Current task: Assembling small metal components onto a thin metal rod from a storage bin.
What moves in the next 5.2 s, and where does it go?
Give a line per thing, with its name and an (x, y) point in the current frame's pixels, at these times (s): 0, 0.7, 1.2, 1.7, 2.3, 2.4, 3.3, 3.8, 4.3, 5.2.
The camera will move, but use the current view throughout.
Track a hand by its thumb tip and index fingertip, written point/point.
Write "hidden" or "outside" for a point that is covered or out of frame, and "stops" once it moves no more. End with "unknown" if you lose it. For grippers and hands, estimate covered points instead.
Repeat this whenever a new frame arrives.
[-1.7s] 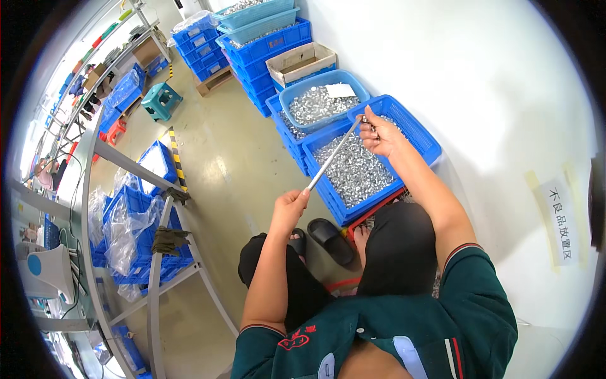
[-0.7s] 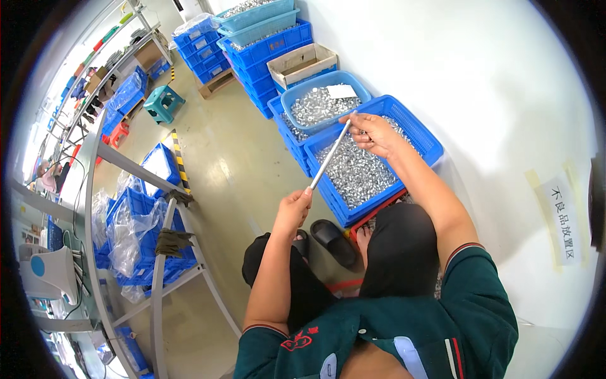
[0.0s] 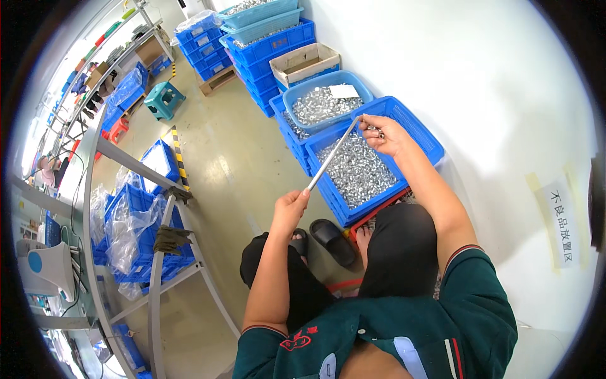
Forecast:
handful of small metal components: (377, 132) (377, 132) (368, 141) (374, 128) (370, 131) (366, 134) (375, 130) (375, 132) (374, 130) (372, 136)
right hand: (366, 116)/(360, 120) (364, 116)/(361, 119) (355, 130)/(348, 133) (370, 108)/(363, 117) (362, 110)/(352, 122) (356, 113)/(343, 126) (369, 108)/(363, 119) (366, 112)/(363, 121) (361, 119)/(361, 122) (361, 127)/(356, 127)

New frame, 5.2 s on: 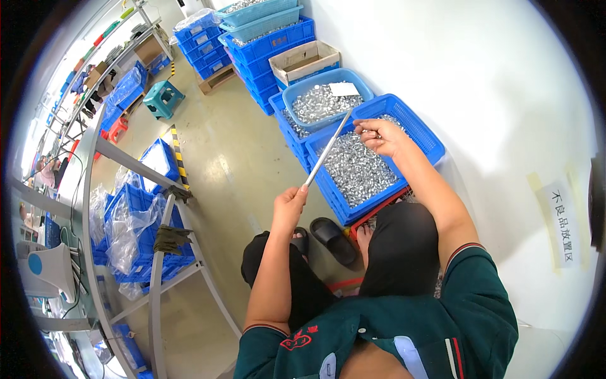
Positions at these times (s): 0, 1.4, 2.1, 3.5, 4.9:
right hand: (362, 125)/(357, 125) (350, 127)/(353, 133) (369, 110)/(366, 119) (363, 128)/(357, 125) (364, 112)/(361, 114)

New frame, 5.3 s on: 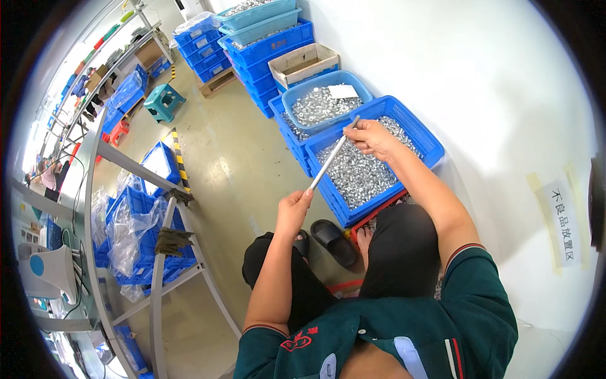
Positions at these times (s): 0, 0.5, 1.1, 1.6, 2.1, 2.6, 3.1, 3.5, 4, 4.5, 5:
thin metal rod: (333, 154) (333, 154) (337, 159) (323, 152) (321, 152) (336, 158) (339, 158) (336, 159) (332, 154) (340, 156) (333, 156)
handful of small metal components: (363, 140) (374, 129) (375, 129) (368, 139) (370, 138) (370, 133) (371, 131) (364, 131) (367, 128) (372, 130) (363, 139)
right hand: (350, 126)/(350, 130) (367, 114)/(362, 121) (365, 117)/(364, 120) (361, 122)/(361, 130) (362, 133)/(359, 127) (366, 119)/(363, 120) (366, 118)/(363, 116) (361, 117)/(355, 118) (367, 118)/(361, 117) (369, 109)/(368, 120) (350, 127)/(350, 132)

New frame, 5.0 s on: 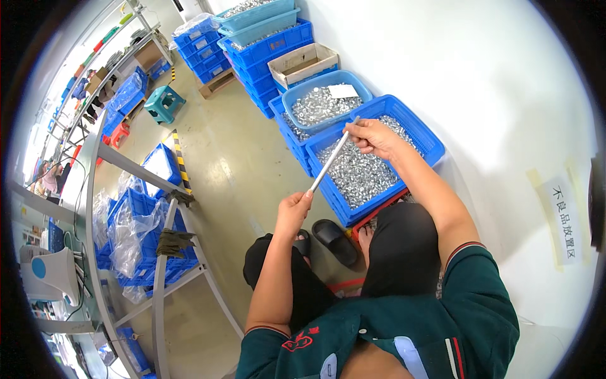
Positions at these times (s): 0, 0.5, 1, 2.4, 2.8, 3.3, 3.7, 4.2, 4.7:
thin metal rod: (333, 155) (337, 155) (337, 163) (366, 149) (339, 167) (319, 157) (323, 152) (326, 149) (332, 152)
handful of small metal components: (363, 138) (371, 122) (369, 130) hidden hidden hidden hidden hidden hidden
left hand: (311, 190)/(308, 207) (310, 191)/(308, 207) (312, 196)/(309, 210) (342, 166)/(350, 186) (314, 186)/(323, 204) (299, 186)/(307, 203) (302, 189)/(309, 203) (306, 183)/(313, 199) (312, 184)/(317, 203)
right hand: (350, 126)/(350, 132) (370, 111)/(366, 120) (363, 124)/(364, 124) (371, 155)/(364, 150) (392, 135)/(390, 126) (345, 183)/(340, 170) (336, 180)/(332, 172) (349, 166)/(352, 165) (357, 147)/(354, 151)

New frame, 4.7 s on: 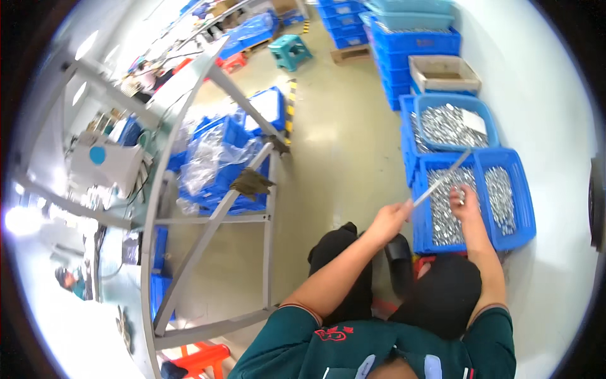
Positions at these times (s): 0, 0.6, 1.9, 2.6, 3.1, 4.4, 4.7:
handful of small metal components: (459, 197) (471, 181) (491, 177) (488, 177) (481, 178) (479, 171) (478, 168)
left hand: (409, 202)/(405, 221) (403, 210)/(395, 223) (405, 205)/(399, 217) (404, 207)/(398, 219) (411, 201)/(405, 213) (395, 208)/(388, 219) (397, 208)/(390, 218)
right hand: (461, 182)/(457, 185) (470, 165)/(464, 167) (490, 154)/(482, 160) (481, 152)/(474, 154) (477, 158)/(468, 164) (480, 146)/(476, 157) (472, 148)/(471, 156)

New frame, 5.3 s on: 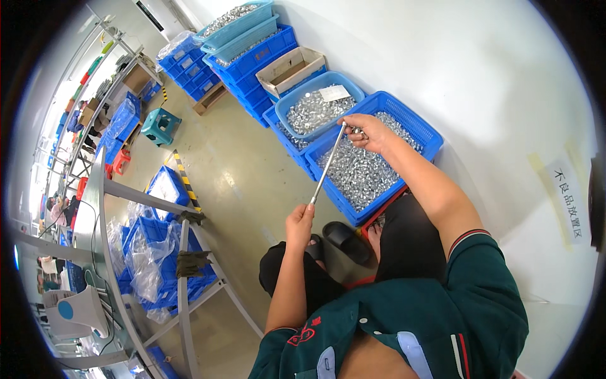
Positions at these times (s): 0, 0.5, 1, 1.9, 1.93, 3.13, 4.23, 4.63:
right hand: (347, 117)/(343, 123) (345, 118)/(343, 125) (342, 128)/(341, 136) (347, 119)/(345, 128) (348, 119)/(345, 128) (340, 128)/(336, 140) (337, 131)/(341, 134) (349, 111)/(349, 124)

